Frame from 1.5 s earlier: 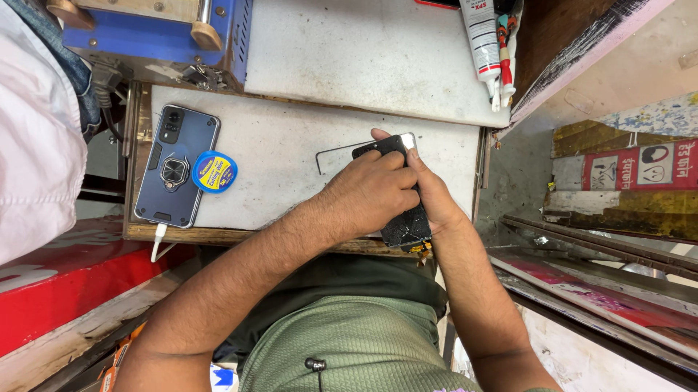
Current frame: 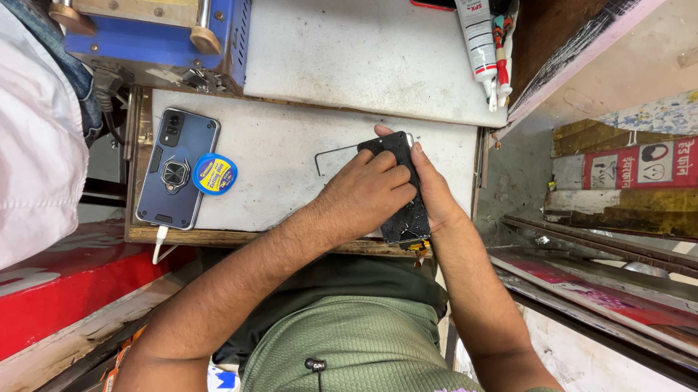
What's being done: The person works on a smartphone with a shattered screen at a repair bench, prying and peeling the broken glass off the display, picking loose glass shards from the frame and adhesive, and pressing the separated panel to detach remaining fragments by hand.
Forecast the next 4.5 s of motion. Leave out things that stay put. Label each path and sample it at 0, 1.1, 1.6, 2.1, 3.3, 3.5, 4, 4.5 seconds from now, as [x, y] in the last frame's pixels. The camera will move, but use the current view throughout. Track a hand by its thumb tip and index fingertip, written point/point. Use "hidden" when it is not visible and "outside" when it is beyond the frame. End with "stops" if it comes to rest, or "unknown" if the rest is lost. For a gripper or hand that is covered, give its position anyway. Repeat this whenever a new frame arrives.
black phone display panel with orange flex cable: [395, 188] [413, 169] [411, 154] [407, 156] [437, 157] stops
left hand: [396, 202]/[401, 196] [403, 189]/[401, 170] [395, 164]/[402, 151] [398, 166]/[393, 167] [427, 192]/[421, 188] [421, 193]/[415, 190] stops
right hand: [417, 140]/[379, 130] [449, 132]/[417, 105] [449, 110]/[417, 81] [442, 112]/[411, 84] [467, 156]/[470, 96] [459, 160]/[468, 102] [464, 160]/[466, 104] [466, 169]/[470, 109]

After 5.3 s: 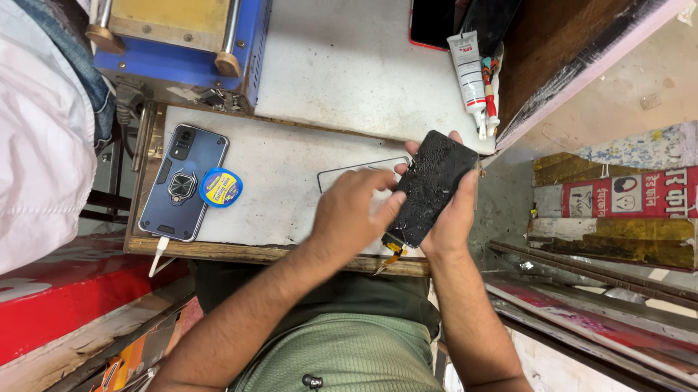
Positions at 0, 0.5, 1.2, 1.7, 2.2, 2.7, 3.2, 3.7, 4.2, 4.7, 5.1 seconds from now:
black phone display panel with orange flex cable: [430, 188] [378, 164] [373, 161] [375, 165] [376, 165] [374, 162] [374, 162] [377, 163] [375, 162] [371, 161] [365, 158]
left hand: [400, 199]/[392, 183] [368, 188]/[375, 181] [368, 183]/[372, 173] [368, 187]/[376, 173] [368, 188]/[374, 174] [366, 185]/[369, 177] [365, 184]/[367, 171] [368, 187]/[373, 171] [367, 184]/[370, 170] [363, 184]/[371, 177] [358, 182]/[366, 171]
right hand: [481, 171]/[453, 133] [387, 190]/[396, 163] [393, 179]/[394, 155] [390, 184]/[392, 160] [386, 184]/[388, 181] [400, 177]/[405, 174] [376, 191]/[390, 183] [384, 187]/[390, 183] [388, 184]/[390, 180] [387, 183]/[387, 187] [383, 190]/[388, 178]

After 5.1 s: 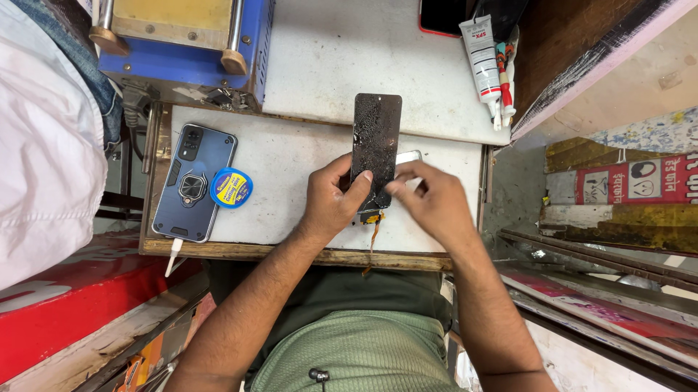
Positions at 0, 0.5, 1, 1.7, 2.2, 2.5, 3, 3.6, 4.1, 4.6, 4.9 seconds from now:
black phone display panel with orange flex cable: [374, 151] [371, 150] [371, 148] [372, 148] [362, 164] [335, 155] [285, 193] stops
clear broken glass sheet with black border: hidden hidden hidden hidden [383, 179] [383, 179] [383, 179] [380, 177] [397, 216] [390, 218] [390, 218]
left hand: [368, 176]/[376, 164] [366, 174]/[373, 168] [364, 173]/[371, 164] [362, 173]/[371, 164] [331, 157]/[385, 164] [304, 150]/[357, 153] [277, 190]/[270, 153] [349, 186]/[359, 164] [363, 230]/[365, 214] [381, 182]/[380, 148] [387, 192]/[384, 165]
right hand: [393, 184]/[398, 171] [400, 179]/[400, 172] [416, 171]/[419, 162] [401, 183]/[400, 185] [383, 201]/[384, 214] [396, 202]/[388, 203] unknown

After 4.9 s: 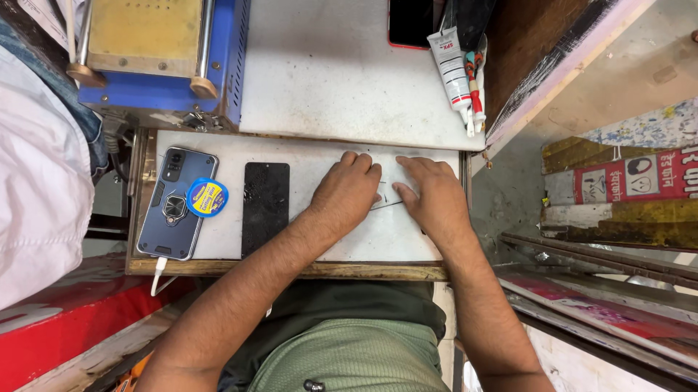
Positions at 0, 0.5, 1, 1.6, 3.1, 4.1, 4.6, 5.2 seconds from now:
clear broken glass sheet with black border: [380, 224] [380, 224] [380, 224] [380, 224] [380, 224] [380, 224] [380, 224] [316, 226]
left hand: [376, 201]/[372, 176] [359, 194]/[365, 185] [369, 224]/[363, 215] [344, 181]/[344, 168] [352, 249]/[357, 212] [354, 247]/[353, 224] [353, 248]/[350, 228] [287, 264]/[267, 248]
right hand: [396, 189]/[400, 158] [394, 182]/[391, 159] [388, 177]/[391, 156] [392, 184]/[392, 169] [413, 185]/[410, 177] [360, 186]/[364, 180] [400, 219]/[398, 210] [431, 202]/[430, 196]

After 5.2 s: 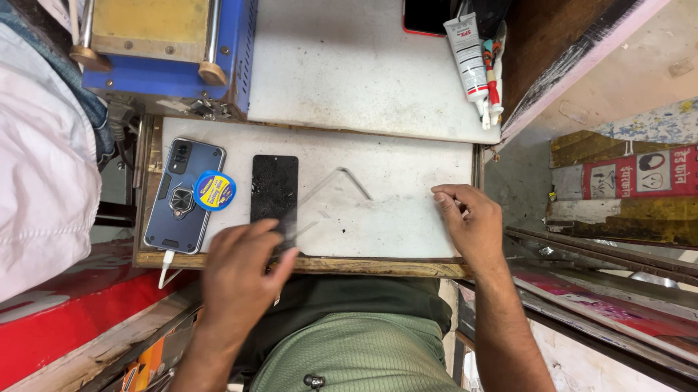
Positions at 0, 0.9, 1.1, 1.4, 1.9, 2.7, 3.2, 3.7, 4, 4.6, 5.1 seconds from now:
black phone display panel with orange flex cable: [274, 203] [274, 203] [274, 203] [274, 203] [274, 203] [274, 203] [274, 203] [274, 203] [287, 195] [318, 192] [333, 197]
clear broken glass sheet with black border: [324, 218] [208, 341] [231, 319] [284, 273] [216, 330] hidden hidden hidden hidden hidden hidden
left hand: [293, 255]/[274, 239] [221, 369]/[185, 387] [240, 350]/[209, 365] [276, 313]/[251, 316] [227, 349]/[202, 362] [198, 239]/[199, 247] [230, 239]/[239, 238] [296, 246]/[273, 213] [322, 230]/[303, 188] [298, 211]/[337, 167] [336, 222]/[349, 173]
right hand: [439, 195]/[439, 189] [354, 228]/[351, 217] [354, 222]/[353, 213] [342, 235]/[337, 229] [356, 208]/[359, 206] [349, 205]/[349, 200] [377, 233]/[362, 231] [384, 229]/[371, 221] [358, 237]/[353, 212] [355, 250]/[357, 211] [437, 205]/[423, 196]

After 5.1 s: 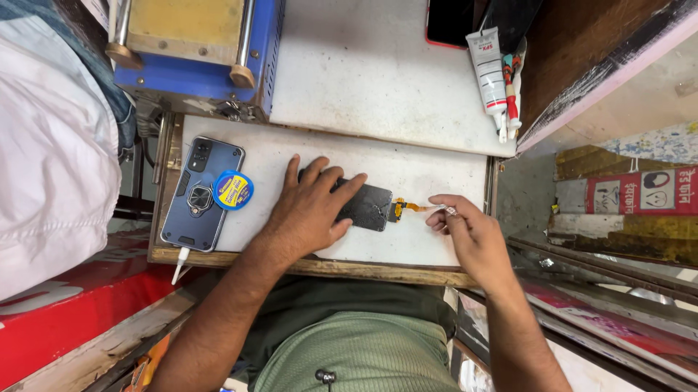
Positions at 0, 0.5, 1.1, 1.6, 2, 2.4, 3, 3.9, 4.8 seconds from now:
left hand: [344, 226]/[361, 177] [354, 233]/[356, 186] [325, 209]/[319, 180] [314, 214]/[307, 195] [325, 212]/[318, 190] [339, 183]/[324, 182] [391, 194]/[371, 189] [391, 191]/[367, 186] [392, 188]/[368, 182]
right hand: [446, 213]/[432, 203] [435, 215]/[436, 207] [405, 225]/[399, 208] [394, 230]/[393, 202] [414, 216]/[414, 192] [358, 258]/[353, 231] [376, 255]/[379, 228] [379, 248]/[377, 225] [379, 249]/[377, 225]

